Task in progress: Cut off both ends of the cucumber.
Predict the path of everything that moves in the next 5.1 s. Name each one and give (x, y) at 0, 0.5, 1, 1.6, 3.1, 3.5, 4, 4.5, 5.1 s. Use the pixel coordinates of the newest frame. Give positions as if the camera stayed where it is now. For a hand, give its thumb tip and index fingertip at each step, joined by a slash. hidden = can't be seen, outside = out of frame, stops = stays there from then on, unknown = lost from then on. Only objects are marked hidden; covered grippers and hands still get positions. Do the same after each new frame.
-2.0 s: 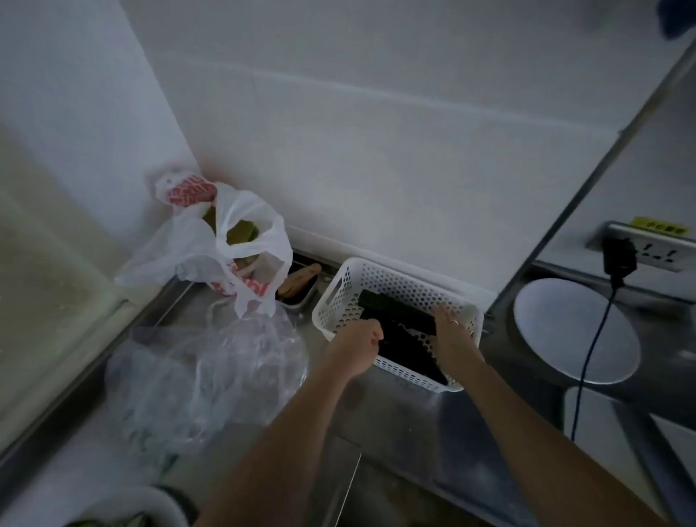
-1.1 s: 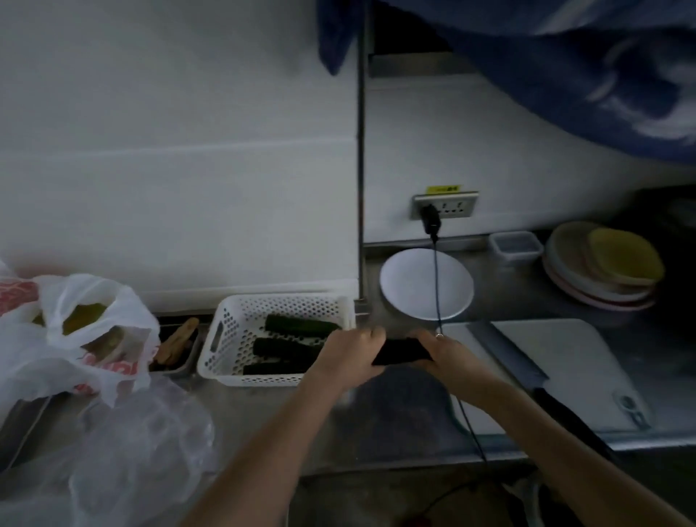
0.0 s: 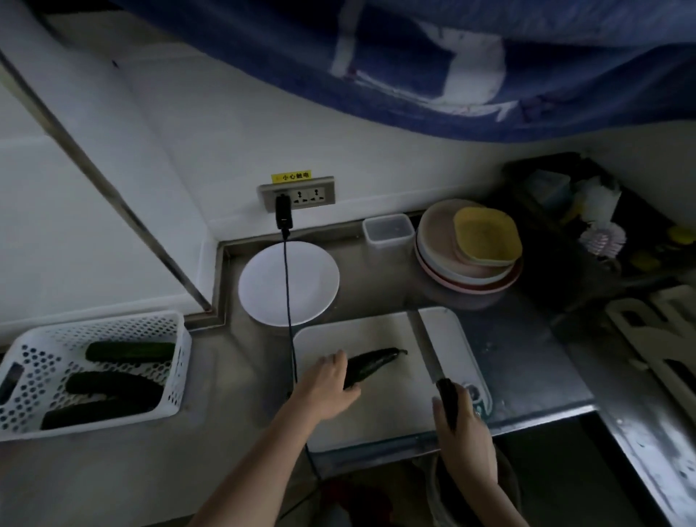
dark green cucumber: (353, 371) (374, 365) (377, 364) (376, 363) (362, 364) (364, 363) hidden hidden (375, 348)
black-handled cleaver: (435, 364) (434, 355) (426, 356) (423, 358) (405, 351) (438, 324) (432, 324) (469, 341) (463, 365)
left hand: (358, 379)/(345, 358) (380, 373)/(373, 352) (377, 371)/(376, 349) (380, 372)/(379, 348) (368, 372)/(364, 350) (377, 375)/(367, 346) (381, 305)/(408, 318) (415, 321)/(428, 327) (405, 357)/(404, 347)
right hand: (435, 399)/(443, 386) (440, 392)/(448, 376) (430, 401)/(439, 383) (428, 403)/(436, 383) (416, 387)/(424, 380) (444, 361)/(452, 348) (444, 369)/(432, 371) (474, 377)/(468, 376) (467, 405)/(476, 396)

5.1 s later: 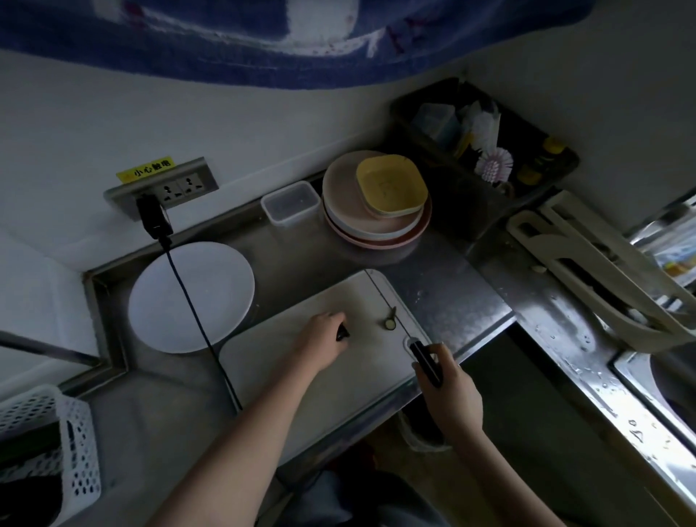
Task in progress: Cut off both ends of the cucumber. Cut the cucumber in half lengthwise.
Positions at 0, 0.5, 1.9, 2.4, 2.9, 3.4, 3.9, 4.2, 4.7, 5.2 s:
dark green cucumber: (337, 335) (337, 335) (337, 335) (314, 359) (326, 363) stops
black-handled cleaver: (402, 324) (410, 322) (395, 341) (356, 334) (345, 340) (330, 352) (330, 349) (325, 350) stops
left hand: (346, 335)/(342, 324) (344, 315)/(341, 321) (321, 309)/(324, 306) (325, 351)/(304, 351) (311, 357)/(310, 364) (310, 364)/(314, 369) (315, 366)/(319, 376) (312, 368)/(316, 373) (317, 375)/(317, 375) (312, 367)/(319, 379)
right hand: (414, 364)/(421, 352) (421, 371)/(428, 362) (405, 391)/(412, 377) (368, 378)/(364, 376) (353, 374)/(360, 386) (341, 390)/(348, 399) (343, 392)/(347, 402) (339, 395)/(344, 401) stops

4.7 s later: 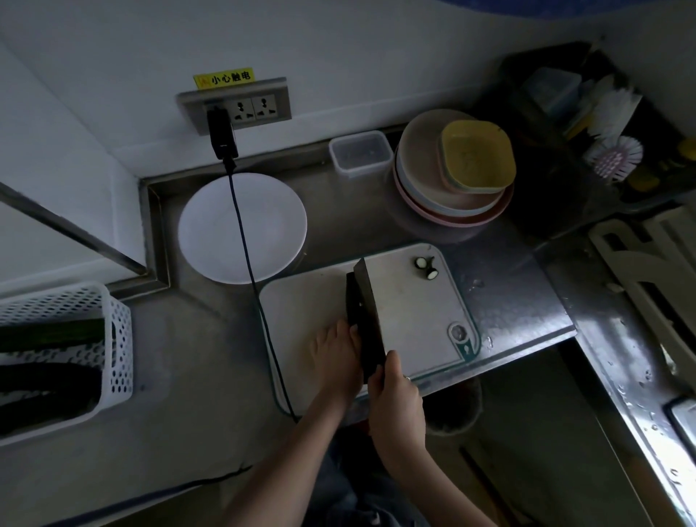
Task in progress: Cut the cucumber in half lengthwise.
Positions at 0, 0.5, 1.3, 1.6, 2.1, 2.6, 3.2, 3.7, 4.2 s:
dark green cucumber: (360, 326) (359, 326) (364, 324) (367, 301) (366, 288) (375, 309) (377, 320) (374, 326) (377, 329)
black-handled cleaver: (371, 317) (365, 316) (368, 323) (365, 292) (364, 280) (379, 311) (378, 322) (380, 325) (389, 324)
left hand: (350, 338)/(349, 338) (350, 330)/(352, 342) (357, 331)/(356, 344) (378, 285)/(343, 275) (363, 286)/(343, 261) (369, 289)/(352, 269) (369, 307)/(353, 279) (365, 305)/(353, 278) (373, 301)/(350, 276)
right hand: (376, 369)/(381, 372) (372, 364)/(378, 368) (379, 367)/(381, 364) (380, 371)/(390, 329) (380, 364)/(381, 332) (381, 349)/(395, 319) (389, 380)/(404, 338) (385, 375)/(401, 338) (393, 366)/(403, 339)

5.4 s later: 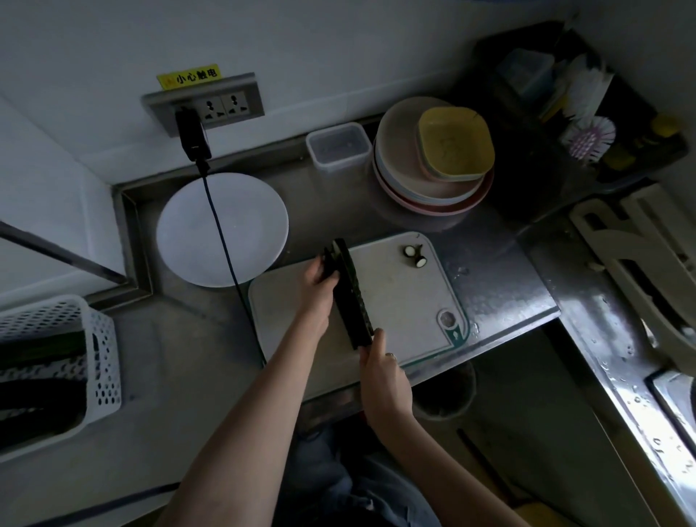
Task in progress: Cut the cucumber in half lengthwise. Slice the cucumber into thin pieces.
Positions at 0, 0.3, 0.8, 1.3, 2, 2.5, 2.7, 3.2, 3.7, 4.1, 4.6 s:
dark green cucumber: (344, 301) (341, 308) (332, 319) (334, 324) (334, 324) (334, 324) (334, 324) (333, 328) (328, 334) stops
black-handled cleaver: (355, 304) (368, 314) (444, 336) (458, 342) (474, 349) (429, 334) (403, 331) (413, 338) (398, 333) (371, 333) (369, 334)
black power cord: (234, 277) (234, 277) (234, 277) (234, 277) (234, 277) (234, 277) (234, 277) (234, 277) (235, 289) (167, 271) (230, 288)
lengthwise cucumber half: (355, 288) (365, 284) (368, 285) (367, 288) (388, 285) (377, 286) stops
left hand: (337, 277)/(326, 258) (330, 282)/(319, 264) (322, 289)/(281, 281) (358, 276)/(385, 269) (386, 284)/(408, 266) (292, 296)/(297, 281) (327, 343)/(341, 307) (341, 336)/(335, 318) (262, 341)/(252, 350) (128, 299)/(132, 286) (210, 333)/(213, 297)
right hand: (363, 347)/(375, 333) (377, 351)/(394, 325) (442, 365)/(457, 347) (456, 372)/(466, 359) (469, 380)/(478, 370) (429, 367)/(437, 355) (409, 363)/(416, 347) (419, 368)/(422, 355) (403, 360)/(408, 346) (380, 363)/(383, 349) (378, 360)/(381, 350)

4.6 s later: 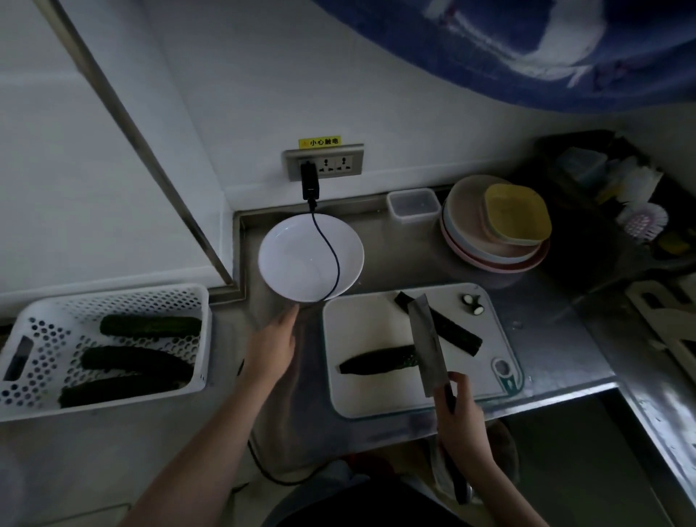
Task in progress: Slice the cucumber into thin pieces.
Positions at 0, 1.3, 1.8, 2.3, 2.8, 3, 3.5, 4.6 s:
black-handled cleaver: (431, 361) (490, 367) (448, 354) (452, 367) (464, 366) (458, 363) (438, 363) (440, 369)
black power cord: (310, 303) (296, 300) stops
lengthwise cucumber half: (440, 324) (438, 326) (408, 312) (404, 314) (410, 303) stops
left hand: (287, 338)/(295, 308) (420, 320)/(431, 303) (398, 329)/(400, 312) (411, 374)/(425, 362) (387, 320)/(401, 300) (401, 313)/(411, 296) (419, 369)/(432, 370) (416, 368)/(431, 362)
right hand: (437, 386)/(440, 378) (491, 400)/(489, 399) (456, 393)/(456, 388) (457, 407)/(456, 404) (466, 409)/(465, 407) (463, 405)/(461, 404) (443, 414)/(444, 401) (443, 412)/(447, 407)

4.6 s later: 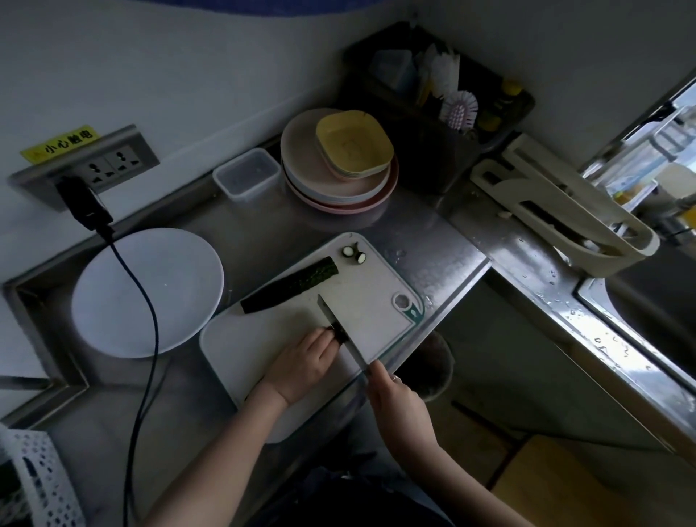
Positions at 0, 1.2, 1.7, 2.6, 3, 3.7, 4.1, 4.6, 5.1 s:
black-handled cleaver: (348, 341) (344, 340) (340, 343) (337, 343) (334, 342) (335, 341) (333, 341) (339, 329) (333, 337)
left hand: (327, 350)/(338, 337) (332, 351)/(338, 334) (323, 350)/(334, 337) (324, 346)/(328, 337) (319, 352)/(328, 338) (326, 346)/(326, 336) (322, 354)/(326, 338) (318, 348)/(321, 337) (314, 366)/(324, 337)
right hand: (366, 382)/(368, 374) (363, 378)/(367, 375) (371, 387)/(364, 369) (363, 384)/(363, 375) (367, 387)/(359, 370) (359, 380)/(362, 372) (360, 379)/(361, 371) (362, 358)/(369, 358) (360, 364)/(363, 361)

